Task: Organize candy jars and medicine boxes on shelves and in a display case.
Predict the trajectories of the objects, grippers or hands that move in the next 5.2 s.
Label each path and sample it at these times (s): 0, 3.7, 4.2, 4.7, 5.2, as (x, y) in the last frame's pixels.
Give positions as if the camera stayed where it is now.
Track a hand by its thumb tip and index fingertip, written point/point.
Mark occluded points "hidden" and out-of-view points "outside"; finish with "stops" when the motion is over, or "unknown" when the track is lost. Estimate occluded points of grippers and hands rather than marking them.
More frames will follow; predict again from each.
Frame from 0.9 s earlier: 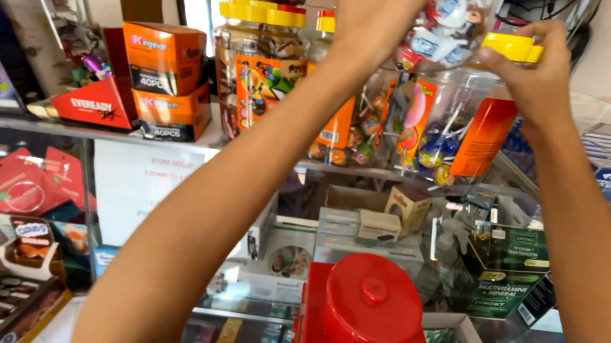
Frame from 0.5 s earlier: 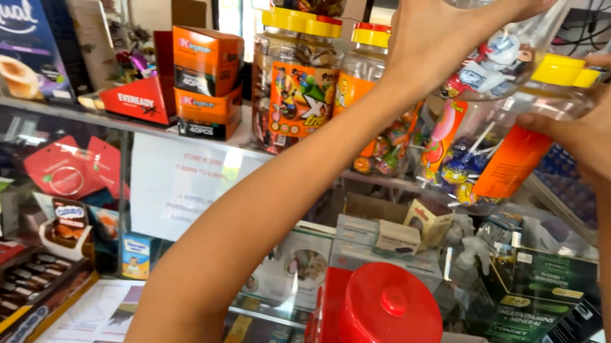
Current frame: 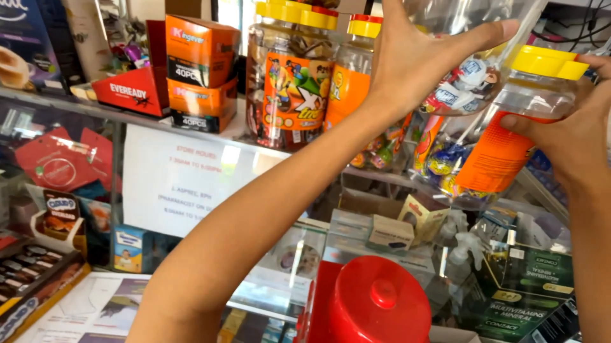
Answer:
clear lollipop jar with blue lid: (470, 48) (58, 143) outside outside outside
yellow-lidded jar of blue and yellow lollipops: (495, 131) hidden hidden hidden outside
left hand: (504, 32)/outside (15, 230)/(60, 82) outside outside outside

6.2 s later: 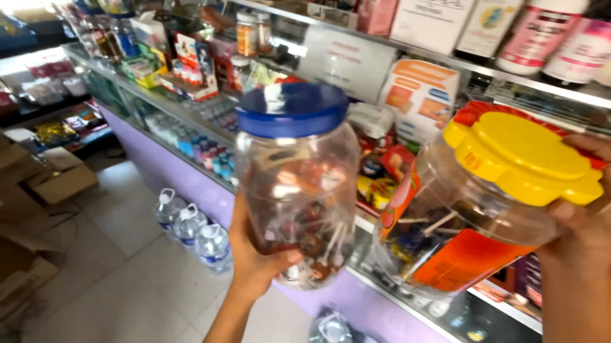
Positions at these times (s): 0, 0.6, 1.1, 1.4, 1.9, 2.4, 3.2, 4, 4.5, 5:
clear lollipop jar with blue lid: (298, 186) (147, 97) (149, 52) (161, 41) (190, 26) (227, 33) hidden hidden hidden hidden
yellow-lidded jar of blue and yellow lollipops: (477, 210) (301, 68) (220, 52) (192, 59) (173, 65) (171, 67) hidden hidden hidden hidden
left hand: (302, 251)/(255, 168) (134, 101)/(86, 68) (134, 40)/(99, 18) (128, 26)/(104, 7) (151, 28)/(128, 5) (184, 39)/(166, 2) (305, 191)/(279, 191) unknown
right hand: (552, 204)/(575, 149) (326, 43)/(345, 8) (220, 39)/(231, 9) (204, 64)/(220, 42) (196, 83)/(214, 63) (201, 87)/(228, 62) (360, 326)/(375, 324) unknown

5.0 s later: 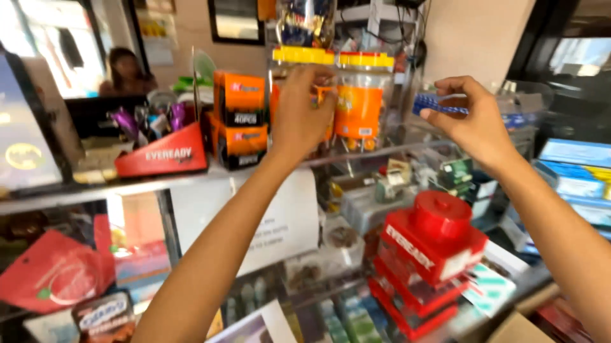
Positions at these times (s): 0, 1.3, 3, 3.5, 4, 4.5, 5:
blue-lidded jar of dark wrapped candies: (305, 21) (330, 8) (363, 125) (346, 237) outside hidden hidden
yellow-lidded Chupa Chups XXL jar: (361, 103) (358, 106) (423, 105) (358, 152) outside hidden hidden
left hand: (334, 91)/(330, 76) (338, 12)/outside (373, 157)/(310, 131) (359, 276)/(279, 255) outside unknown
right hand: (426, 112)/(440, 84) (364, 73)/(376, 59) (446, 71)/(465, 47) unknown

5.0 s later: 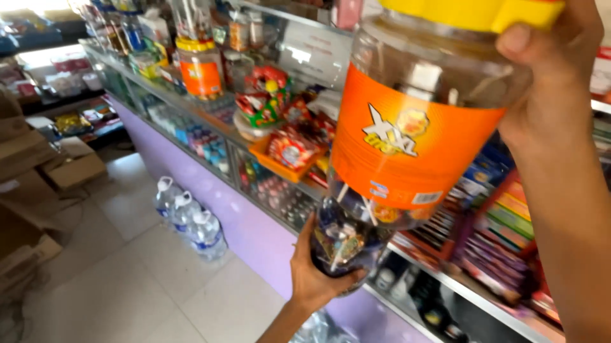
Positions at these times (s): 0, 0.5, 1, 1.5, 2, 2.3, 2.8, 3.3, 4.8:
blue-lidded jar of dark wrapped candies: (346, 243) (255, 170) (217, 140) (201, 142) (199, 103) (199, 58) (237, 26) (264, 46) hidden
yellow-lidded Chupa Chups XXL jar: (425, 124) (292, 80) (227, 65) (240, 72) (258, 80) (284, 89) (250, 88) (256, 94) hidden
left hand: (360, 270)/(310, 212) (264, 197)/(233, 156) (217, 162)/(200, 134) (198, 156)/(191, 137) (190, 122)/(185, 99) (189, 83)/(185, 59) (243, 26)/(234, 8) (267, 42)/(268, 34) outside
right hand: (508, 53)/(524, 13) (328, 37)/(332, 18) (234, 32)/(256, 21) (241, 67)/(260, 55) (259, 76)/(273, 62) (282, 89)/(295, 83) (251, 79)/(279, 67) (259, 87)/(280, 71) unknown

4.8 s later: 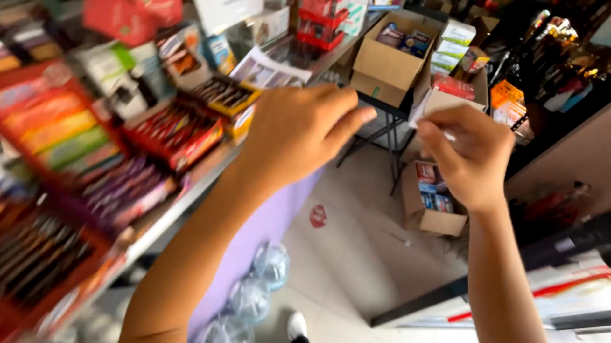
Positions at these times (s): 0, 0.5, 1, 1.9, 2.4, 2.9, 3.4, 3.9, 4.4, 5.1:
yellow-lidded candy jar with cartoon label: hidden hidden hidden outside outside outside outside (130, 5) hidden hidden
left hand: (372, 119)/(340, 121) outside outside outside outside outside outside (163, 36)/outside unknown
right hand: (428, 123)/(429, 123) outside outside outside outside outside outside (205, 23)/outside outside unknown

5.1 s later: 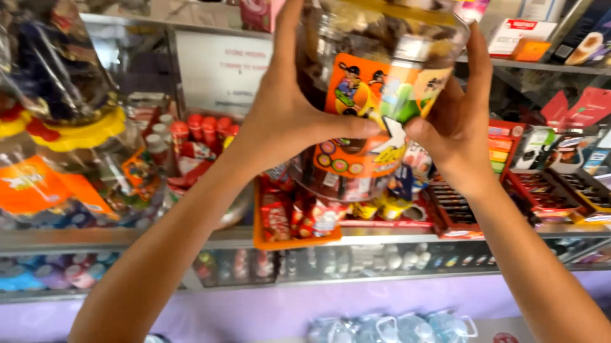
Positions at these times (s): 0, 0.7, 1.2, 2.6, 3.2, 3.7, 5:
yellow-lidded candy jar with cartoon label: (372, 95) outside outside hidden hidden hidden hidden
left hand: (374, 138)/outside outside outside outside outside outside outside
right hand: (410, 127)/(478, 35) outside outside outside outside outside outside

